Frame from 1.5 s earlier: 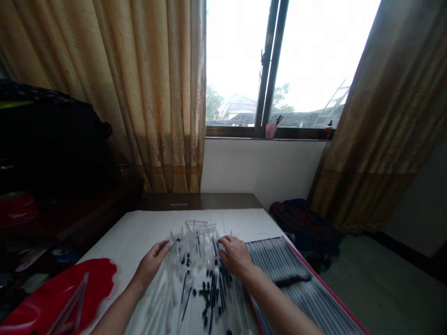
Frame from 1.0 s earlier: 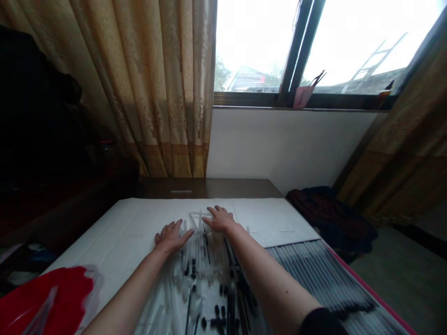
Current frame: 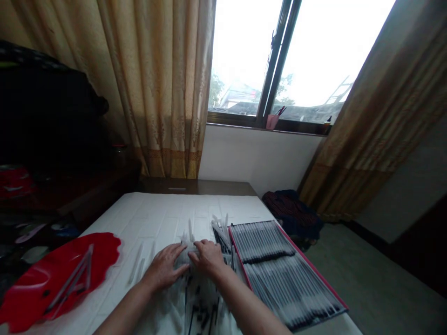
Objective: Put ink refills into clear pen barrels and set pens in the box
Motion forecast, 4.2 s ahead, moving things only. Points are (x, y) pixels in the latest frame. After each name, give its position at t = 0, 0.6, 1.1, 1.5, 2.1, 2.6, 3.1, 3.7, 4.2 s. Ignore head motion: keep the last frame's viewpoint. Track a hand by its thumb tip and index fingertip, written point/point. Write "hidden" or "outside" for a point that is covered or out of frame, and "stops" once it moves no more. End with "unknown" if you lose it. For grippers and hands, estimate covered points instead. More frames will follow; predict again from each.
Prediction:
pile of clear pen barrels, refills and caps: (199, 288) (194, 279) (199, 294) (205, 306) (202, 293) stops
clear pen barrel: hidden hidden hidden hidden outside (219, 321) (237, 306) (236, 305) (231, 298)
left hand: (186, 265)/(187, 248) (160, 264)/(154, 251) (166, 279)/(164, 263) (165, 331)/(172, 306) (175, 333)/(187, 323) (203, 333)/(210, 319) outside/(192, 331) (183, 319)/(186, 317) (172, 318)/(177, 320)
right hand: (191, 252)/(195, 247) (207, 231)/(212, 226) (209, 249)/(205, 242) (236, 332)/(224, 319) outside/(220, 333) (234, 318)/(226, 304) (245, 308)/(234, 296) (238, 316)/(231, 304) (238, 316)/(227, 298)

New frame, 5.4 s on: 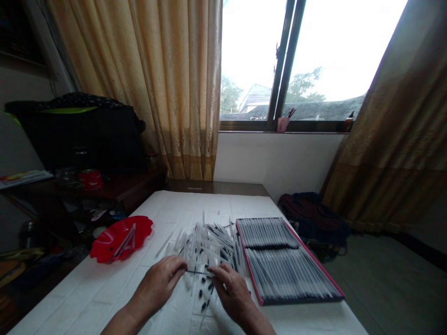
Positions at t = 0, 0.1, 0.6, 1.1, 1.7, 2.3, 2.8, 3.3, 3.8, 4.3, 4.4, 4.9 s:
clear pen barrel: (217, 275) (217, 275) (221, 270) (216, 261) (224, 251) (248, 243) (220, 262) (189, 266) (196, 269) (198, 270) (199, 272) (210, 276)
black ink refill: (197, 272) (197, 272) (202, 266) (214, 258) (224, 251) (248, 243) (220, 262) (189, 266) (196, 269) (198, 270) (199, 272) (210, 276)
left hand: (184, 269)/(188, 272) (185, 269)/(189, 272) (192, 261)/(195, 266) (214, 256)/(219, 252) (183, 255)/(187, 255) (177, 256)/(180, 254) (216, 272)/(216, 262) (190, 272)/(192, 264) (194, 275)/(196, 268) (196, 278)/(200, 270) (197, 278)/(201, 270) (201, 285)/(207, 276)
right hand: (215, 279)/(206, 271) (215, 278)/(208, 273) (219, 271)/(213, 269) (213, 267)/(209, 264) (226, 256)/(224, 247) (248, 237)/(248, 229) (225, 252)/(229, 248) (232, 284)/(225, 281) (224, 286)/(218, 276) (221, 282)/(216, 281) (222, 279)/(218, 281) (224, 277)/(221, 272)

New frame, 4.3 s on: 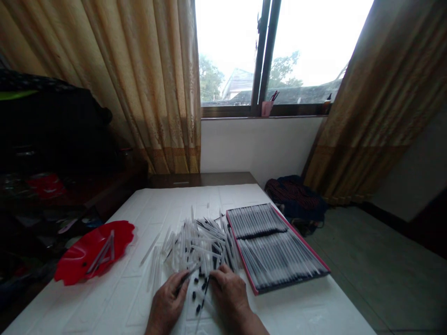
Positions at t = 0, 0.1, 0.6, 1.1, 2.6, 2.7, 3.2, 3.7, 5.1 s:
clear pen barrel: (189, 273) (190, 274) (203, 277) (203, 277) (204, 283) stops
black ink refill: (189, 273) (190, 274) (203, 277) (203, 277) (204, 283) stops
left hand: (187, 282)/(191, 272) (188, 282)/(192, 272) (193, 288)/(199, 278) (193, 289)/(200, 278) (192, 291)/(201, 281) stops
right hand: (215, 279)/(210, 279) (215, 276)/(212, 279) (217, 276)/(214, 270) (219, 274)/(216, 271) (216, 276)/(216, 291) (216, 276)/(218, 294) (215, 279)/(213, 285) (216, 280)/(212, 277) (217, 276)/(217, 291)

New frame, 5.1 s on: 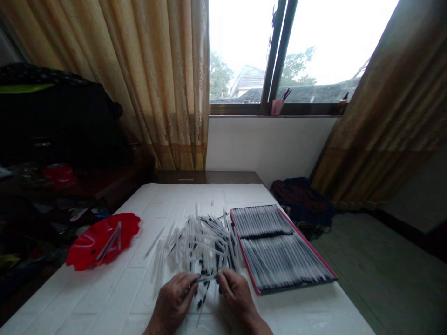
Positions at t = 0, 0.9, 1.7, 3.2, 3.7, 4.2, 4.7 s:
clear pen barrel: (205, 279) (208, 262) (165, 256) (174, 275) (179, 278) (206, 250) (203, 264)
black ink refill: (205, 279) (208, 262) (165, 256) (174, 275) (179, 278) (206, 250) (203, 264)
left hand: (195, 287)/(201, 279) (190, 272)/(189, 265) (156, 272)/(157, 266) (167, 287)/(170, 279) (173, 286)/(176, 279) (197, 254)/(203, 251) (196, 268)/(200, 268)
right hand: (219, 273)/(218, 288) (229, 263)/(227, 264) (219, 270)/(213, 270) (185, 273)/(182, 272) (190, 276)/(183, 275) (213, 253)/(209, 253) (210, 263)/(207, 266)

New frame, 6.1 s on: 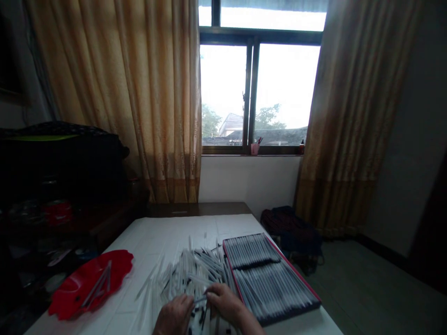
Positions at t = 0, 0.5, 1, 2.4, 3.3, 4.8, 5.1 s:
clear pen barrel: (200, 299) (200, 303) (200, 303) (276, 287) (254, 280) hidden hidden
black ink refill: (200, 299) (200, 303) (200, 303) (276, 287) (254, 280) hidden hidden
left hand: (191, 303)/(194, 307) (190, 305)/(194, 310) (189, 306)/(193, 310) (191, 303)/(194, 299) (190, 302)/(193, 298) (189, 302)/(192, 291) (189, 304)/(194, 293)
right hand: (207, 298)/(205, 303) (207, 301)/(208, 308) (207, 300)/(208, 307) (277, 262)/(273, 267) (256, 280)/(253, 276) (221, 285)/(217, 281) (210, 285)/(205, 285)

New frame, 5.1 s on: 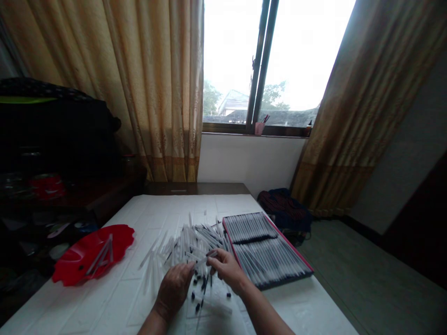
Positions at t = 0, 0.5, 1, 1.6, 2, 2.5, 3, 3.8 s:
black ink refill: hidden hidden (227, 241) (219, 243) (210, 248) (197, 260) (197, 263) (203, 267)
small black pen cap: (242, 288) (242, 288) (242, 288) hidden hidden hidden (227, 287) (217, 262)
right hand: (211, 257)/(206, 257) (216, 283)/(211, 288) (230, 238)/(232, 228) (229, 231)/(238, 222) (220, 238)/(219, 233) (221, 261)/(213, 247) (233, 291)/(225, 290) (221, 266)/(217, 266)

